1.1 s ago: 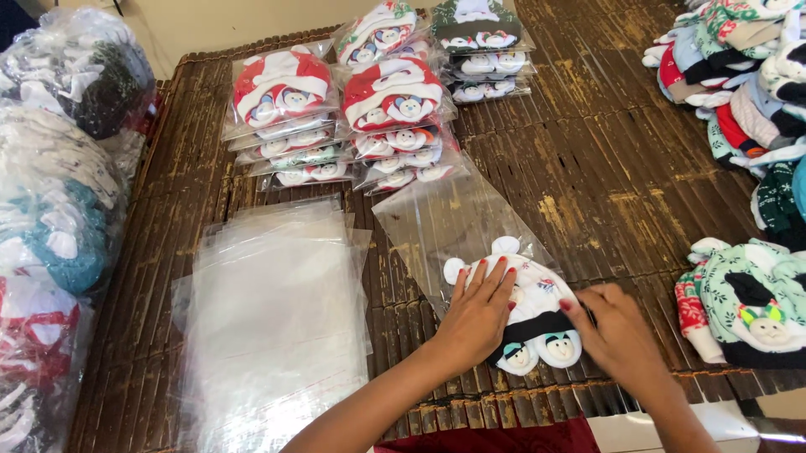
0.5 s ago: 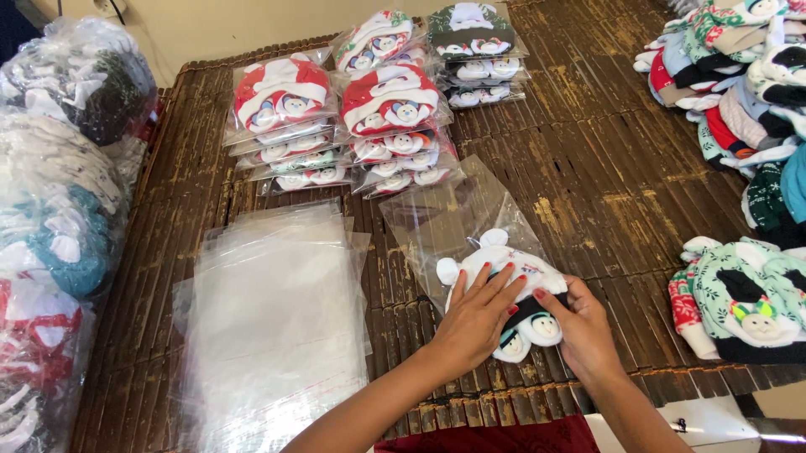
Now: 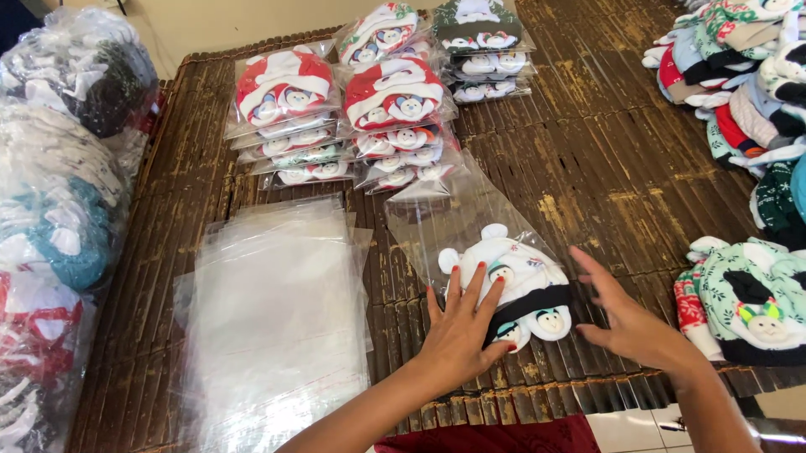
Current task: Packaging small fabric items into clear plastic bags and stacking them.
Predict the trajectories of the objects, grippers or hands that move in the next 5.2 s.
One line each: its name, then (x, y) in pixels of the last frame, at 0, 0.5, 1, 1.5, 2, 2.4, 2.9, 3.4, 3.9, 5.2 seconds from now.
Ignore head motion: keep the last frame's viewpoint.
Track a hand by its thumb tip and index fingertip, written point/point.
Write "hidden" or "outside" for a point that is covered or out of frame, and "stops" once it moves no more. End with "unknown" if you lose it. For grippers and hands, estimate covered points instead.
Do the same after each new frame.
white bear-ear baby hat and mitten set: (511, 286) (497, 266) (501, 276) (498, 251) (516, 290) (520, 287) (515, 266) (509, 261) (489, 241) (480, 221)
clear plastic bag: (474, 232) (476, 222) (493, 222) (497, 213) (510, 253) (514, 255) (510, 251) (502, 250) (489, 246) (490, 242)
left hand: (510, 345)/(499, 281) (485, 324)/(481, 273) (475, 336)/(479, 278) (462, 280)/(475, 255) (482, 336)/(487, 293) (495, 308)/(509, 277) (488, 309)/(516, 280) (509, 318)/(545, 270) (524, 310)/(549, 281) (449, 280)/(433, 243)
right hand: (585, 333)/(573, 249) (554, 301)/(528, 245) (558, 313)/(547, 271) (555, 275)/(557, 266) (589, 334)/(589, 320) (518, 376)/(509, 339) (499, 301)/(491, 275) (541, 326)/(514, 280) (486, 291)/(473, 258) (495, 316)/(492, 276)

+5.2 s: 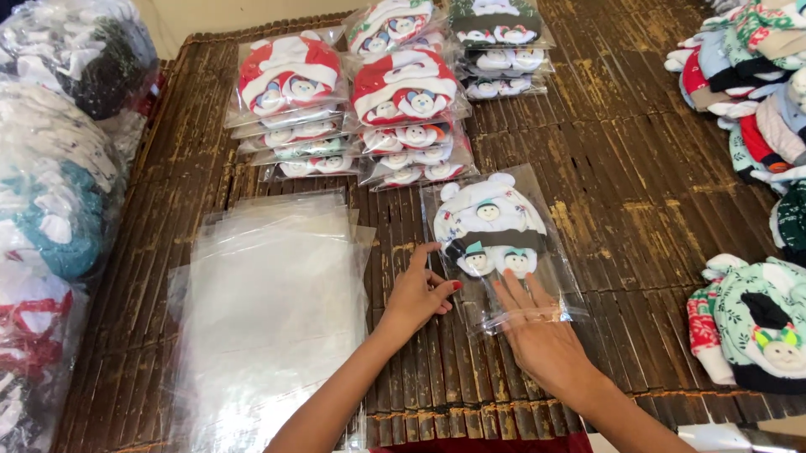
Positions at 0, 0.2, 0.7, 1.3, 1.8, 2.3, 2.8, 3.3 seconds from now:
white bear-ear baby hat and mitten set: (490, 225) (490, 226) (491, 228) (492, 229) (488, 226) (501, 237) (493, 239) (529, 219)
clear plastic bag: (500, 248) (499, 251) (501, 253) (501, 253) (495, 240) (504, 239) (494, 242) (532, 222)
left hand: (456, 287)/(440, 246) (456, 290)/(440, 246) (455, 295)/(445, 251) (459, 291)/(434, 247) (441, 277)/(424, 227) (439, 298)/(443, 253) (446, 250)/(415, 228) (488, 241)/(493, 214)
right hand: (502, 325)/(500, 283) (505, 310)/(506, 268) (491, 308)/(504, 276) (586, 255)/(579, 268) (581, 251)/(573, 251) (581, 290)/(575, 289) (550, 265)/(561, 248) (582, 252)/(583, 216)

